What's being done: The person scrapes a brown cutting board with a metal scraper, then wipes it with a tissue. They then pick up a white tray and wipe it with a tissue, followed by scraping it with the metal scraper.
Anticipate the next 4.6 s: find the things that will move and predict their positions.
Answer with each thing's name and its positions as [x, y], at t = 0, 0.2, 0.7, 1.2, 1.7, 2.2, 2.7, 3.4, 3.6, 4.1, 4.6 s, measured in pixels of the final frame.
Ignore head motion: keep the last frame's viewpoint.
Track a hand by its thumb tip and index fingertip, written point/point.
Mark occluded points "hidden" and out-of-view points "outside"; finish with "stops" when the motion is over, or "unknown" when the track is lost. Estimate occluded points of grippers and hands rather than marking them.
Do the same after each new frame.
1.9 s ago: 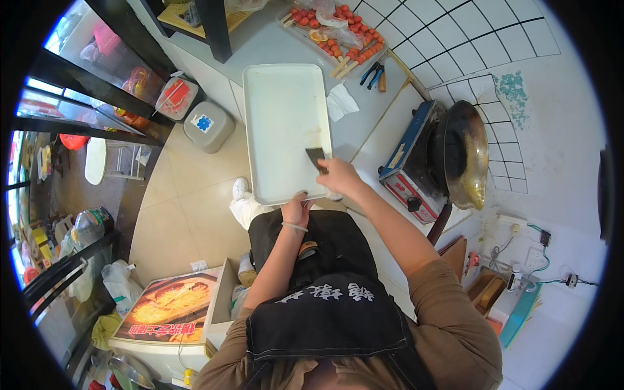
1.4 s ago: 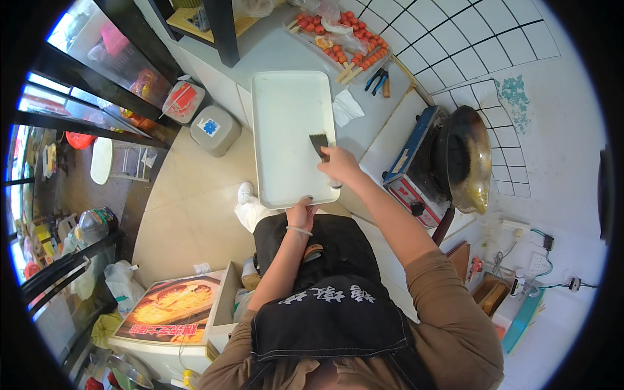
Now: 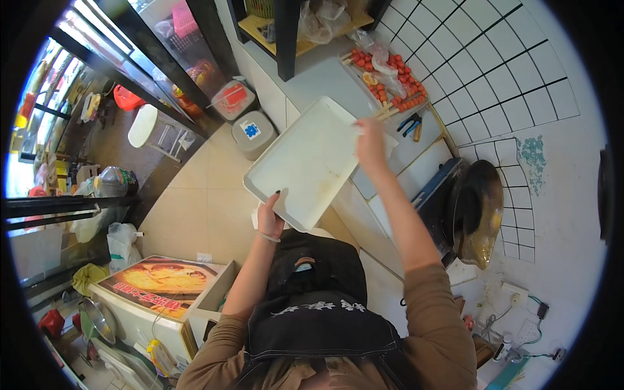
white rectangular tray: [306, 163] [307, 164] [309, 159] [309, 158] [308, 159] [305, 151] [313, 163] [303, 164] [304, 164] [298, 163] [294, 161]
crumpled stained tissue: [358, 130] [341, 154] [320, 177] [310, 189] [303, 205] [321, 173] [255, 167] [325, 135] [333, 109] [323, 107] [322, 106]
left hand: [276, 195]/[279, 188] [269, 189]/[274, 184] [265, 185]/[274, 182] [265, 185]/[274, 183] [265, 184]/[274, 183] [267, 179]/[274, 179] [273, 189]/[271, 184] [264, 193]/[263, 190] [264, 192]/[262, 188] [261, 194]/[258, 191] [255, 192]/[254, 188]
right hand: [363, 141]/[360, 130] [342, 158]/[339, 155] [327, 184]/[323, 181] [323, 186]/[321, 185] [318, 192]/[318, 192] [327, 172]/[327, 171] [273, 170]/[265, 162] [331, 135]/[330, 134] [329, 119]/[329, 118] [320, 115]/[318, 115] [320, 115]/[320, 114]

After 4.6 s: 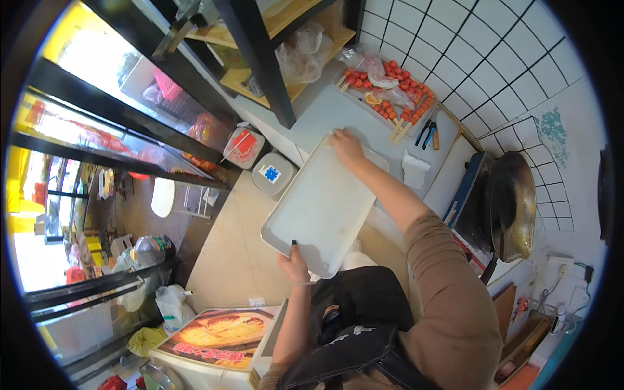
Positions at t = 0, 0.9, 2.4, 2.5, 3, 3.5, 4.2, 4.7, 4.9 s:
white rectangular tray: [323, 204] [321, 201] [327, 193] [327, 194] [321, 196] [331, 191] [325, 196] [317, 194] [311, 202]
crumpled stained tissue: [334, 136] [376, 160] [354, 163] [327, 159] [339, 178] [314, 179] [371, 157] [320, 247] [347, 199]
left hand: [293, 244]/[291, 240] [290, 242]/[289, 239] [295, 233]/[294, 231] [288, 230]/[290, 228] [273, 232]/[285, 232] [287, 221]/[293, 222] [279, 230]/[288, 236] [270, 231]/[283, 236] [264, 240]/[274, 240]
right hand: [335, 147]/[334, 145] [374, 172]/[375, 168] [355, 176]/[354, 171] [331, 166]/[327, 163] [338, 192]/[335, 192] [319, 185]/[315, 186] [369, 160]/[371, 157] [328, 244]/[325, 241] [349, 200]/[350, 198]

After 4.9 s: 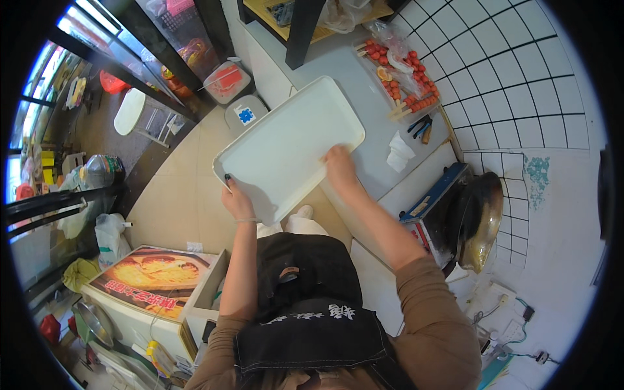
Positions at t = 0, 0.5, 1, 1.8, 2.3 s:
white rectangular tray: [290, 149] [283, 143] [291, 134] [298, 145] [281, 189]
crumpled stained tissue: [325, 159] [347, 128] [277, 194] [288, 175] [245, 244]
left hand: [228, 176]/[239, 179] [225, 174]/[237, 175] [226, 166]/[235, 164] [238, 94]/[243, 97] [262, 127]/[262, 131]
right hand: [326, 160]/[327, 159] [350, 133]/[350, 131] [283, 197]/[277, 190] [271, 175]/[270, 173] [236, 252]/[244, 248]

